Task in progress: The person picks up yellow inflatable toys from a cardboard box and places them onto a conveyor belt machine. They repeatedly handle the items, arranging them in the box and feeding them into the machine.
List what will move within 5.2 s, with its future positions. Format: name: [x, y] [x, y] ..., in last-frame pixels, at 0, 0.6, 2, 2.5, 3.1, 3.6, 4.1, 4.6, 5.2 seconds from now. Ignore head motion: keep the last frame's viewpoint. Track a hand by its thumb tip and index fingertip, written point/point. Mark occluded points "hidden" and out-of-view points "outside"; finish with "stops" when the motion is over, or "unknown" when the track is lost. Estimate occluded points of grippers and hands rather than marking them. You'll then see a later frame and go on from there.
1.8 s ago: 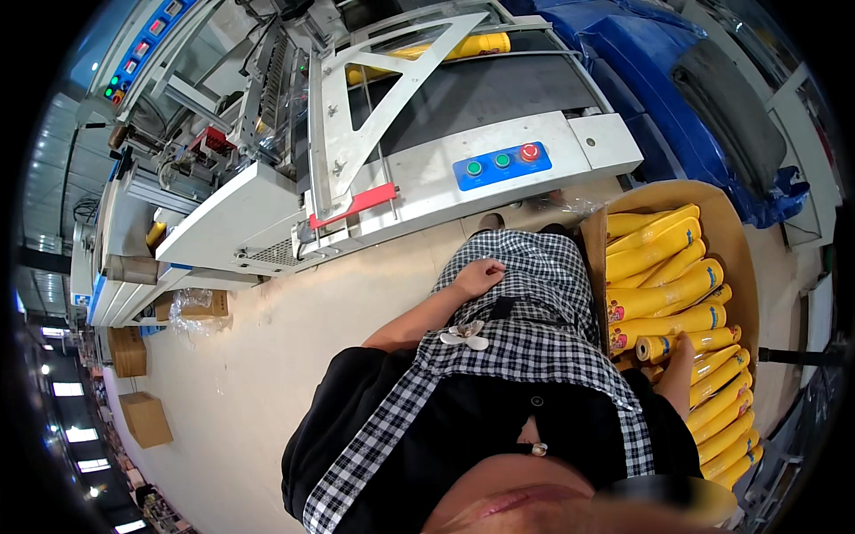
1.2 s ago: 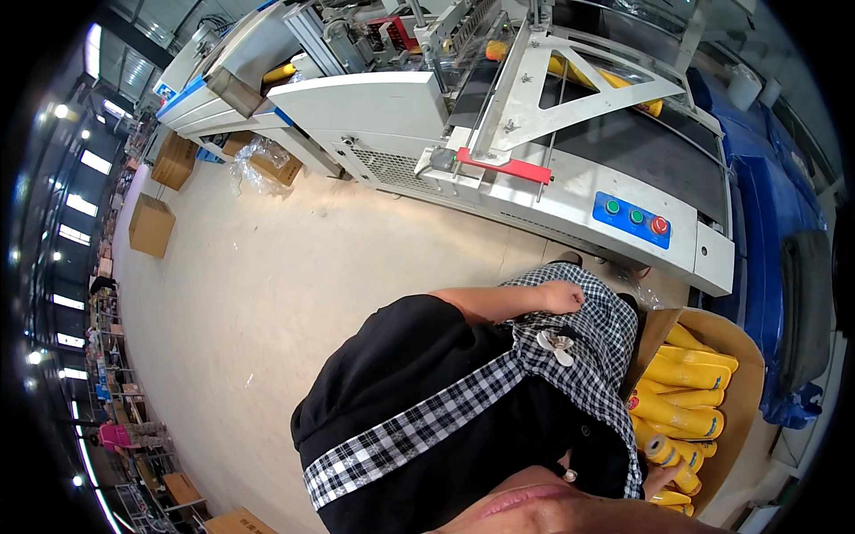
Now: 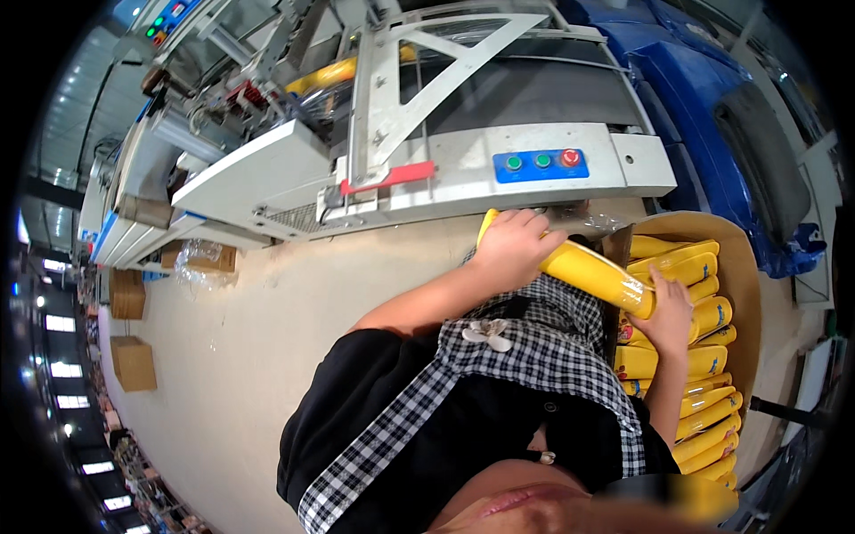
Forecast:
yellow inflatable toy: [574, 264] [642, 91] [717, 67] [717, 67] [717, 67] hidden hidden hidden hidden
bunch of yellow inflatable toys: hidden hidden hidden hidden hidden [773, 458] [801, 350] [771, 314] [782, 308]
yellow inflatable toy: hidden hidden hidden hidden hidden hidden [782, 448] [784, 441] [795, 319]
left hand: [539, 259]/[559, 236] [573, 180]/[578, 150] [782, 274]/[779, 270] [772, 339]/[764, 334] [784, 345]/[766, 315] [761, 337]/[747, 314] [800, 308]/[784, 317] [759, 309]/[763, 256] [783, 278]/[773, 256]
right hand: [638, 310]/[656, 269] [693, 144]/[696, 114] unknown

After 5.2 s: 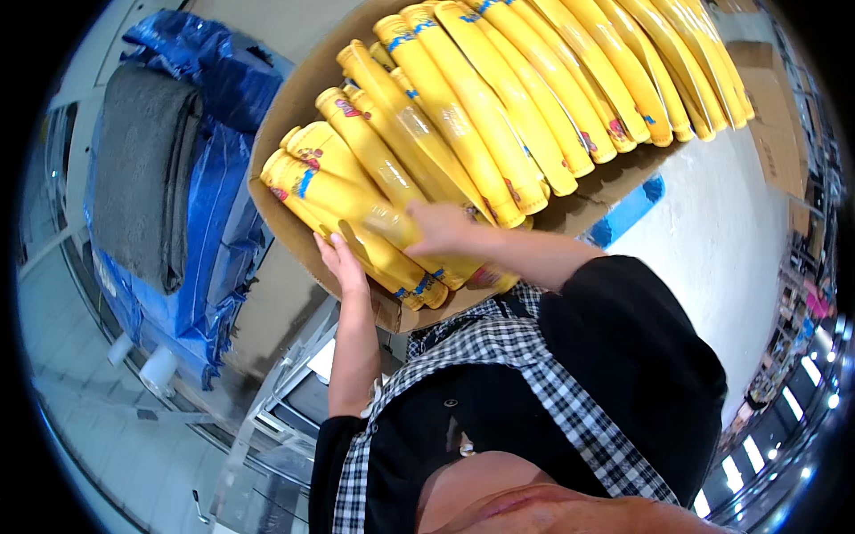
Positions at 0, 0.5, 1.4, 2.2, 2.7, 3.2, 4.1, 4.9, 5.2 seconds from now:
red round stool: [580, 284] [584, 292] [568, 274] [601, 239] [647, 219] [600, 222] stops
bunch of yellow inflatable toys: hidden hidden hidden hidden hidden hidden [616, 59] [558, 85] [519, 125]
left hand: [337, 237]/[318, 234] [395, 271]/[360, 251] [423, 338]/[404, 314] [427, 344]/[404, 321] [428, 339]/[400, 318] [424, 321]/[385, 297] [563, 143]/[538, 122] [524, 70]/[545, 79] [469, 133]/[499, 131]
right hand: [412, 249]/[413, 210] [571, 269]/[585, 258] [566, 302]/[560, 300] [637, 232]/[653, 225] [598, 233]/[621, 215] [587, 302]/[592, 291] [673, 41]/[675, 49] [590, 90]/[593, 74] [555, 129]/[544, 117]

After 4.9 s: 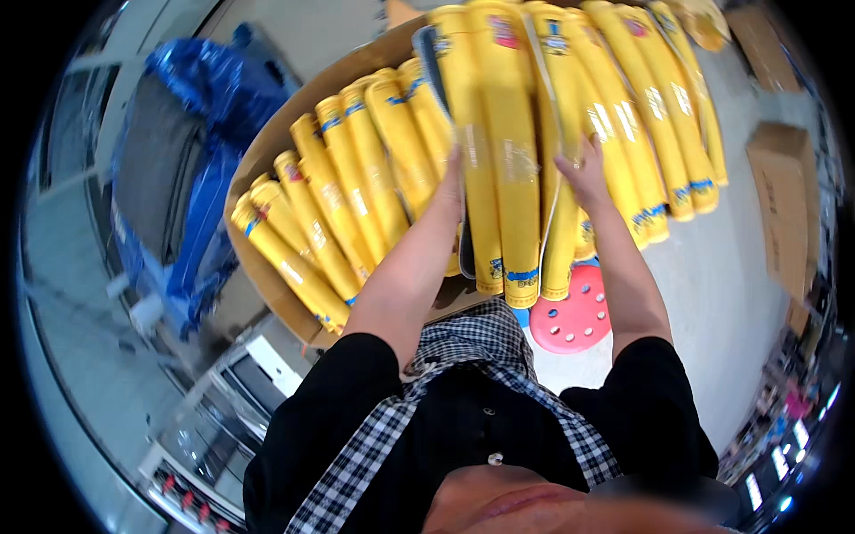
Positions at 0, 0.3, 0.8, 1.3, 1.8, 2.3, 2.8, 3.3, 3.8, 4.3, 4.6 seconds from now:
bunch of yellow inflatable toys: [508, 154] [450, 201] [327, 246] [314, 235] [314, 235] [314, 235] [314, 235] hidden hidden hidden hidden
bunch of yellow inflatable toys: hidden hidden [552, 141] [560, 137] [559, 154] [514, 168] [484, 182] [331, 243] [329, 248] [325, 235] [319, 229]
yellow inflatable toy: hidden hidden hidden hidden hidden hidden hidden [443, 136] [448, 118] [420, 184] [403, 165]
left hand: [456, 138]/[498, 145] [397, 205]/[437, 203] [302, 271]/[284, 270] [497, 150]/[477, 155] [478, 144]/[490, 152] [459, 158]/[477, 162] [442, 189]/[460, 181] [296, 253]/[283, 248] [296, 250]/[263, 247] [312, 264]/[278, 251] [340, 237]/[313, 214]
right hand: [552, 160]/[568, 138] [489, 209]/[488, 192] [392, 223]/[395, 191] [623, 120]/[649, 123] [600, 150]/[604, 149] [592, 141]/[575, 143] [577, 166]/[544, 164] [378, 218]/[380, 210] [436, 190]/[462, 166] [429, 252]/[446, 221] [452, 206]/[480, 182]

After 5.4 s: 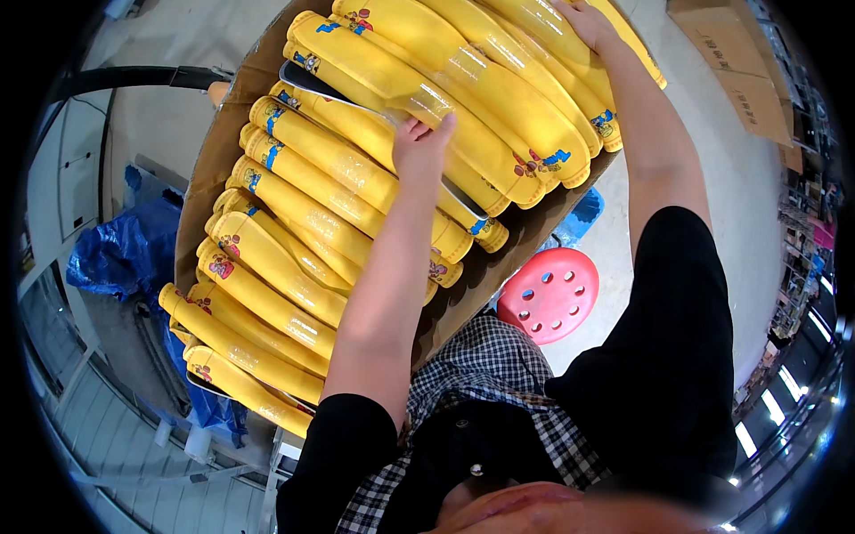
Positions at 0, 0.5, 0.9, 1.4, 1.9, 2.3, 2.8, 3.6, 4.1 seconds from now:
bunch of yellow inflatable toys: [488, 87] [483, 81] [496, 84] [489, 108] [481, 118] [393, 209] [323, 321] [310, 300] [270, 408]
yellow inflatable toy: hidden hidden hidden hidden hidden hidden [324, 328] [255, 427] [292, 463]
left hand: [453, 115]/[430, 115] [439, 130]/[426, 117] [424, 127]/[430, 120] [418, 127]/[433, 114] [386, 132]/[420, 122] [332, 206]/[385, 173] [264, 344]/[289, 312] [266, 434]/[250, 417] [312, 466]/[280, 463]
right hand: [553, 3]/[567, 6] [547, 5]/[558, 18] [548, 9]/[542, 25] [509, 38]/[513, 54] [506, 44]/[514, 47] [433, 126]/[431, 127] [341, 233]/[337, 239] [317, 294]/[326, 250] [281, 402]/[235, 385]

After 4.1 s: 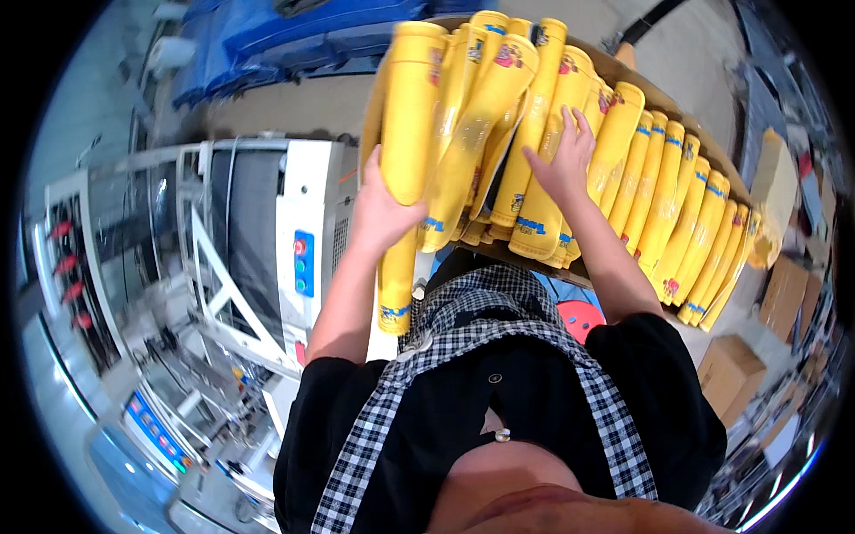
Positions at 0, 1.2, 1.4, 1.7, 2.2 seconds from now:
yellow inflatable toy: [405, 167] [297, 182] [281, 187] [264, 175] [249, 134]
left hand: [419, 198]/[383, 148] [386, 292]/[391, 294] [385, 299]/[386, 299] [372, 303]/[372, 299] [246, 379]/[236, 347]
right hand: [519, 153]/[557, 110] [366, 193]/[353, 164] [342, 180]/[325, 154] [314, 155]/[294, 136] [270, 103]/[248, 103]

